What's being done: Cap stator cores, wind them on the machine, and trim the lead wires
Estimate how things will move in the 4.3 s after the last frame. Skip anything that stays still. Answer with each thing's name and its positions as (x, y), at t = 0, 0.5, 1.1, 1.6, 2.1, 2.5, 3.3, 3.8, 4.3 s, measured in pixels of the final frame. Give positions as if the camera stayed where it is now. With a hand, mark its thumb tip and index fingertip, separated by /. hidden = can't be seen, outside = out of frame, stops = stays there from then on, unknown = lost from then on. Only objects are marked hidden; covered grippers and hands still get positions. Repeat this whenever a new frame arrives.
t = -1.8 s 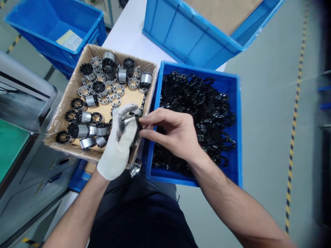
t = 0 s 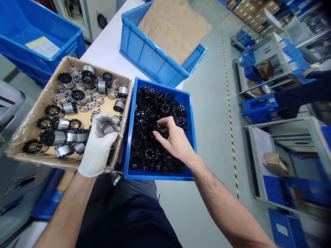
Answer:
steel stator core: (109, 130) (108, 131) (106, 130) (109, 132) (114, 131) (113, 121) hidden hidden hidden
steel stator core: hidden hidden hidden hidden hidden (89, 132) (110, 130) (111, 130) (111, 121)
black plastic end cap: (161, 128) (129, 133) (114, 129) (114, 131) (118, 131) (116, 117) hidden hidden hidden
black plastic end cap: hidden (138, 136) (129, 131) (131, 131) (133, 129) (131, 128) (116, 128) (119, 129) (114, 118)
left hand: (123, 132)/(109, 119) (99, 115)/(112, 125) (98, 115)/(115, 116) (100, 118)/(119, 117) (108, 118)/(116, 119) (104, 117)/(104, 126) (101, 118)/(116, 117) (118, 125)/(121, 118) (116, 138)/(114, 135)
right hand: (153, 132)/(154, 123) (118, 141)/(124, 125) (107, 144)/(109, 126) (111, 144)/(111, 128) (115, 137)/(117, 124) (115, 139)/(128, 126) (112, 139)/(113, 123) (109, 142)/(116, 128) (122, 114)/(120, 105)

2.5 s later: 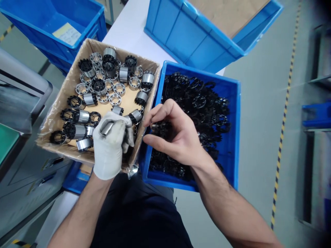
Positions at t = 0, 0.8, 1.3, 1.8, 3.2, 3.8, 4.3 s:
steel stator core: (107, 128) (131, 127) (132, 128) (132, 116) hidden hidden hidden
black plastic end cap: (159, 129) (139, 127) (143, 128) (136, 112) hidden hidden hidden
left hand: (125, 112)/(124, 122) (122, 113)/(139, 111) (142, 123)/(145, 113) (136, 136)/(135, 133) (94, 130)/(92, 119) (96, 133)/(91, 122) (88, 139)/(84, 124)
right hand: (138, 142)/(156, 126) (134, 142)/(136, 119) (131, 144)/(139, 126) (145, 107)/(144, 95) (109, 100)/(108, 89) (93, 76)/(109, 59) (106, 78)/(101, 62)

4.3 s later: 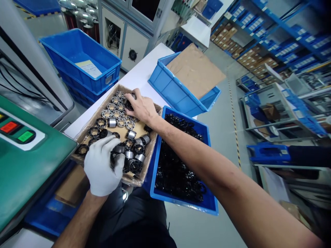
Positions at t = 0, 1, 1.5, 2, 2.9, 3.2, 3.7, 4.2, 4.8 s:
left hand: (121, 152)/(119, 139) (119, 152)/(119, 142) (118, 151)/(117, 141) (80, 201)/(82, 189) outside outside unknown
right hand: (128, 108)/(126, 97) (146, 116)/(147, 110) (154, 125)/(149, 116) (134, 149)/(128, 140) (109, 158)/(104, 144) (92, 165)/(83, 162) outside unknown

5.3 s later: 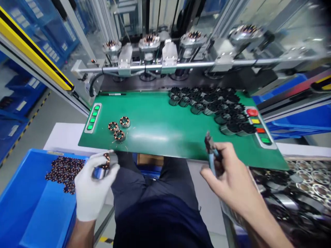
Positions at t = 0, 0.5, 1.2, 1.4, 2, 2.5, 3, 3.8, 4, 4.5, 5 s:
blue-handled wire cutters: (212, 153) (159, 195) (154, 189) (154, 188) (151, 183) (152, 183) (155, 179) (155, 178) (156, 179) (148, 189) (163, 188)
copper-wound stator: (107, 162) (136, 186) (139, 186) (139, 184) (142, 173) (146, 175) (138, 173) (58, 197) hidden hidden hidden
copper-wound stator: (119, 137) (119, 137) (119, 137) (119, 137) (119, 137) (119, 137) (119, 137) (119, 137) (119, 137) (121, 138) (141, 179)
left hand: (112, 161)/(107, 161) (146, 187)/(139, 188) (146, 184)/(142, 185) (145, 182)/(141, 183) (142, 170)/(141, 177) (149, 176)/(147, 177) (141, 174)/(140, 176) (68, 190)/(64, 194) (63, 189)/(60, 186) (124, 141)/(121, 141) (152, 180)/(145, 180)
right hand: (198, 163)/(201, 152) (168, 210)/(149, 189) (163, 202)/(146, 185) (162, 200)/(146, 185) (156, 189)/(148, 173) (155, 189)/(150, 172) (157, 187)/(150, 172) (158, 182)/(156, 171) (159, 184)/(157, 173) (154, 197)/(141, 178) (168, 197)/(152, 175)

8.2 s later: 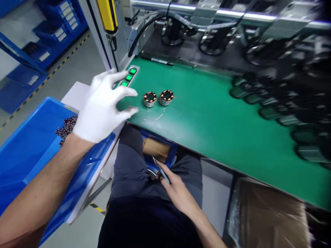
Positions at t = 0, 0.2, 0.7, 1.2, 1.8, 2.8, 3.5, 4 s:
blue-handled wire cutters: (162, 172) (166, 176) (191, 185) (185, 184) (182, 175) (181, 177) hidden hidden
copper-wound stator: (150, 99) (149, 98) (169, 162) (165, 169) (162, 159) (172, 157) (47, 146) hidden
left hand: (134, 108)/(129, 98) (154, 101)/(145, 99) (180, 167)/(172, 163) (176, 171)/(167, 170) (171, 167)/(165, 163) (175, 162)/(170, 159) (55, 141)/(50, 144) (69, 125)/(60, 113)
right hand: (161, 176)/(154, 161) (165, 182)/(157, 166) (186, 192)/(179, 165) (180, 193)/(173, 166) (177, 184)/(170, 161) (173, 180)/(172, 161) unknown

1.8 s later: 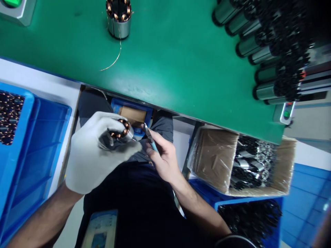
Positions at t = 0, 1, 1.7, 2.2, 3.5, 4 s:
blue-handled wire cutters: (151, 141) (149, 143) hidden hidden (159, 149) (152, 137)
copper-wound stator: (122, 130) (136, 125) outside hidden hidden hidden
copper-wound stator: (119, 18) (119, 18) (119, 18) (119, 18) (135, 137) (126, 127)
left hand: (135, 136)/(126, 134) (140, 129)/(134, 127) outside outside (150, 138)/(140, 137) (135, 132)/(127, 131)

